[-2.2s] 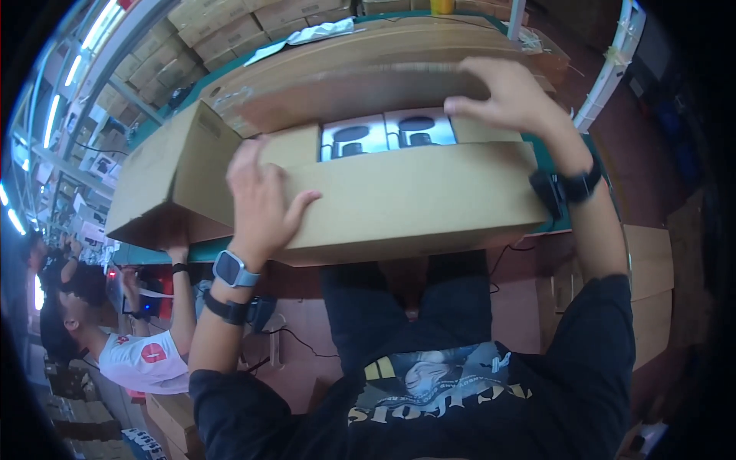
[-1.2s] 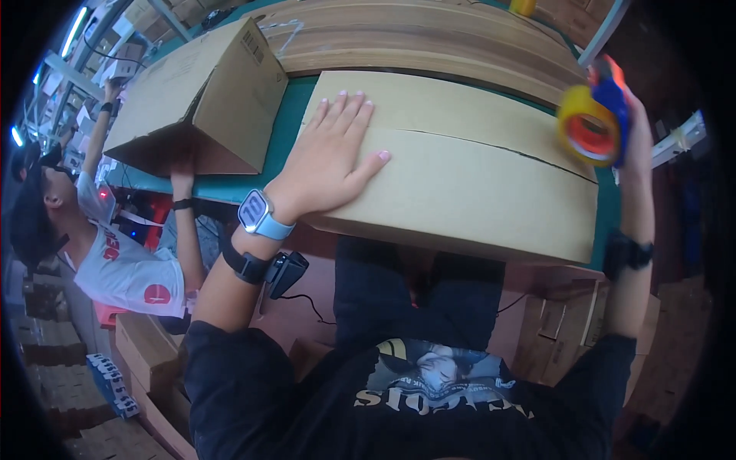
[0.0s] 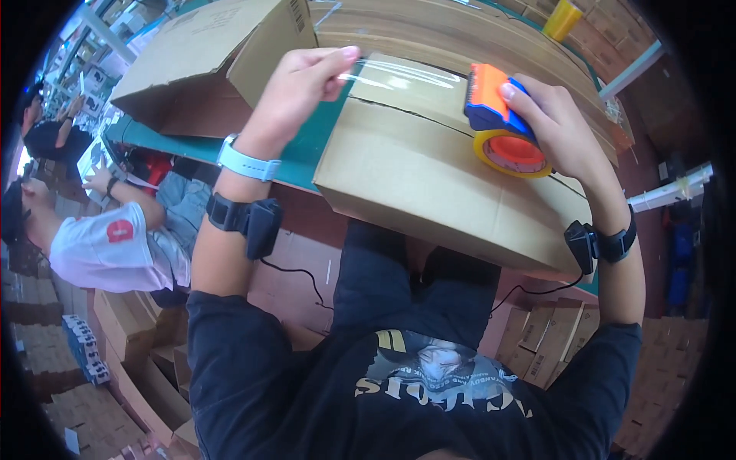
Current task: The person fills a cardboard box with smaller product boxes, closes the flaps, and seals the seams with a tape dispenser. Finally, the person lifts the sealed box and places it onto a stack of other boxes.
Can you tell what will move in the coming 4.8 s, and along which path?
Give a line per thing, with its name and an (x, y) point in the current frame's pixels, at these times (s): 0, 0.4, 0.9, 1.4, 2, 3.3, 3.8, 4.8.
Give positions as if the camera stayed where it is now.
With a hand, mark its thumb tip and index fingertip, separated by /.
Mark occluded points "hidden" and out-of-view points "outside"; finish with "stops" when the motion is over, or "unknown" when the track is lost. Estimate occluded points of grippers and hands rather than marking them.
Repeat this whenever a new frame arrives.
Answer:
long brown cardboard box: (449, 161) (470, 190) (527, 230) (609, 250) (623, 273) (585, 241) (568, 241) (580, 247)
blue and orange tape dispenser: (504, 124) (505, 153) (520, 164) (638, 261) (616, 253) (624, 216) (582, 325) (612, 251)
left hand: (361, 53)/(350, 87) (380, 139)/(385, 152) (394, 168)/(401, 111) (563, 232)/(575, 186) (588, 249)/(599, 224) (559, 287)/(588, 252) (573, 287)/(594, 283) (470, 224)/(452, 244)
right hand: (502, 90)/(508, 106) (486, 121)/(497, 114) (497, 172)/(487, 123) (627, 271)/(631, 237) (607, 265)/(608, 241) (624, 207)/(615, 203) (575, 328)/(583, 302) (611, 267)/(598, 231)

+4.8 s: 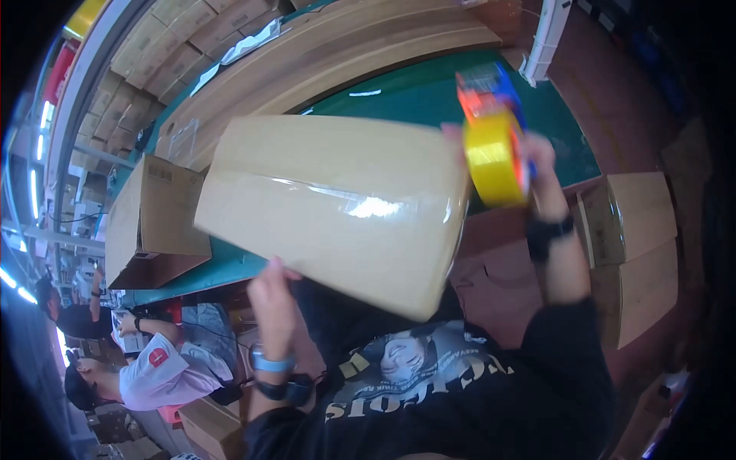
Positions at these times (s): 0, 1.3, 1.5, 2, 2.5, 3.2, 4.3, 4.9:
long brown cardboard box: (339, 207) (418, 169) (426, 168) (412, 168) (419, 161) (399, 165) (682, 270) (671, 230)
blue and orange tape dispenser: (492, 132) (491, 44) (508, 46) (614, 197) (552, 266) (555, 132) stops
left hand: (277, 253)/(296, 269) (464, 125)/(421, 77) (472, 123)/(430, 75) (459, 120)/(426, 73) (531, 180)/(553, 160) (289, 277)/(266, 246) (480, 297)/(490, 287) (416, 283)/(422, 264)
right hand: (515, 149)/(470, 124) (491, 36)/(467, 29) (506, 38)/(483, 35) (616, 186)/(599, 156) (550, 260)/(556, 248) (539, 134)/(537, 117) (670, 292)/(685, 297) (674, 252)/(688, 247)

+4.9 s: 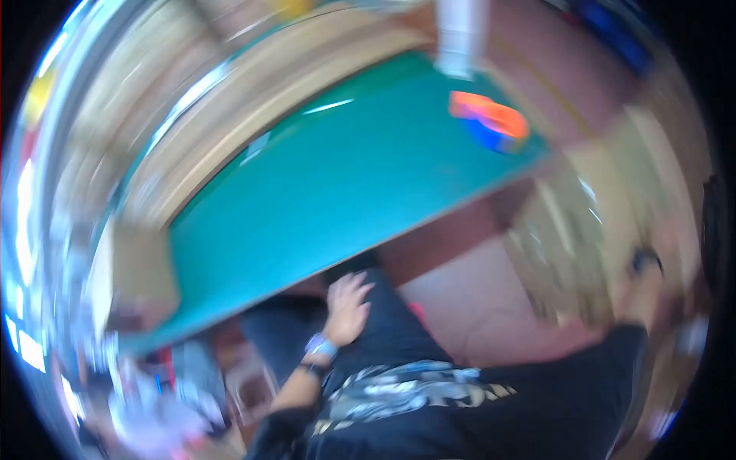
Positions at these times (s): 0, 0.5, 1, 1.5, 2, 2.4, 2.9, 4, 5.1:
left hand: (367, 305)/(371, 285) (204, 306)/(203, 306) (148, 301)/(146, 303) (150, 286)/(144, 287) (222, 248)/(211, 235) (216, 224)/(203, 219) stops
right hand: (654, 210)/(668, 200) (400, 204)/(388, 177) (332, 154)/(333, 132) (340, 152)/(337, 133) (335, 138)/(335, 121) (339, 127)/(342, 109) (339, 129)/(344, 115) (339, 128)/(339, 110) (338, 130)/(340, 118)

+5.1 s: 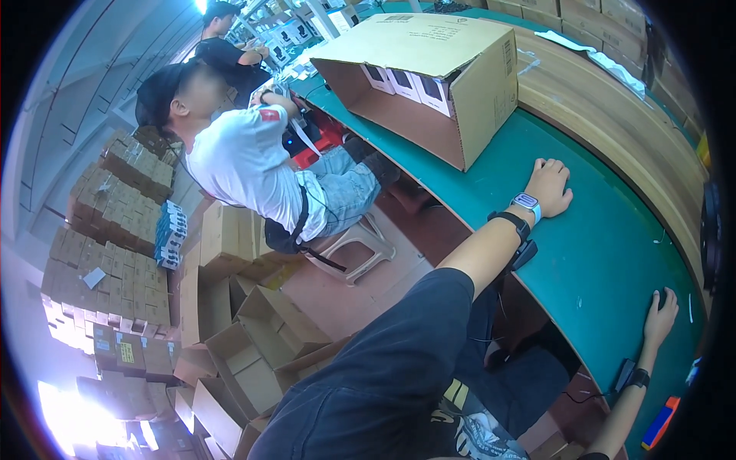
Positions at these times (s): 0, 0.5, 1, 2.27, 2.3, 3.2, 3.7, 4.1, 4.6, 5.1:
long brown cardboard box: (420, 83) (420, 83) (420, 83) (427, 78) (425, 79) (435, 88) (622, 270) (647, 281) (656, 284) (629, 273)
right hand: (660, 293)/(667, 288) (661, 293)/(668, 289) (661, 294)/(668, 290) (657, 296)/(665, 294) (658, 297)/(666, 294) (650, 295)/(659, 289) (627, 409)/(635, 403) unknown

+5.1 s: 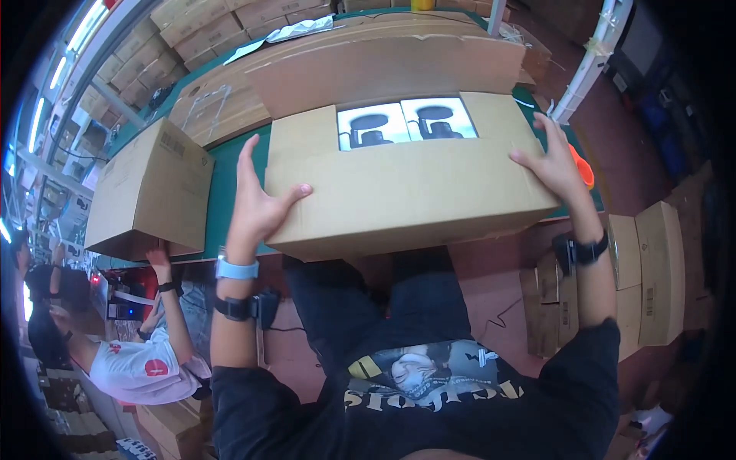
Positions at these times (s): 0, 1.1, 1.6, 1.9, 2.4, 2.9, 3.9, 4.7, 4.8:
blue and orange tape dispenser: (582, 170) (557, 98) (403, 117) (407, 118) (403, 116) (382, 130) (479, 136) (560, 158) (561, 163)
long brown cardboard box: (403, 161) (410, 181) (398, 179) (398, 179) (398, 179) (398, 179) (417, 201) (492, 186) (496, 182)
left hand: (311, 190)/(254, 141) (318, 181)/(301, 140) (333, 148)/(321, 142) (357, 87)/(381, 125) (351, 97)/(368, 117) (254, 166)/(257, 185) (282, 220)/(273, 169) (526, 190)/(537, 149) (531, 190)/(541, 151)
right hand: (518, 157)/(538, 109) (572, 89)/(562, 82) (404, 81)/(400, 102) (404, 82)/(399, 103) (402, 79)/(397, 98) (352, 111)/(392, 113) (483, 150)/(455, 119) (574, 170)/(555, 150) (577, 176)/(557, 160)

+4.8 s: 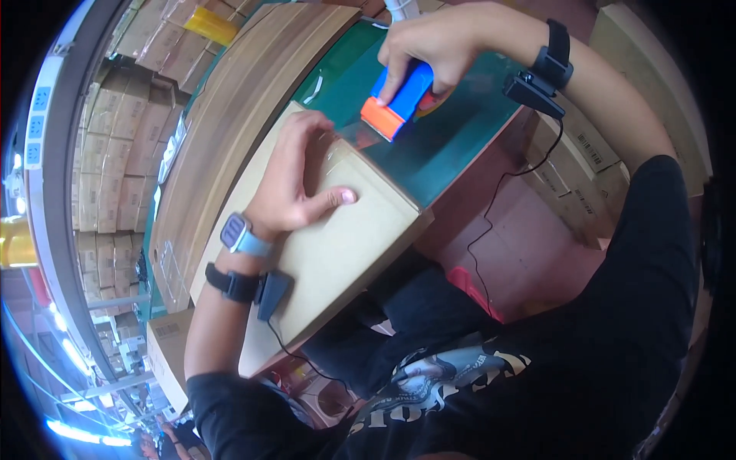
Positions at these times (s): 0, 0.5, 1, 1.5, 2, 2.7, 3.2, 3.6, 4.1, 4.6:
blue and orange tape dispenser: (403, 97) (435, 59) (331, 47) (333, 74) (476, 263) (345, 33) (444, 216) (359, 379) (362, 9) (453, 37)
long brown cardboard box: (316, 224) (301, 245) (276, 254) (279, 259) (277, 273) (278, 264) (291, 303) (316, 209) (350, 209) (352, 200)
left hand: (356, 199)/(343, 132) (379, 169)/(375, 142) (409, 274)/(384, 193) (384, 263)/(377, 215) (392, 239)/(428, 195) (396, 350)/(384, 324) (238, 335)/(271, 342) (274, 168)/(258, 182) (342, 133)/(281, 119) (341, 135)/(284, 116)
right hand: (433, 93)/(388, 103) (426, 123)/(416, 120) (335, 46)/(320, 48) (324, 65)/(326, 65) (484, 274)/(462, 227) (379, 28)/(319, 39) (479, 220)/(404, 191) (404, 387)/(337, 345) outside/(338, 4) (428, 23)/(404, 22)

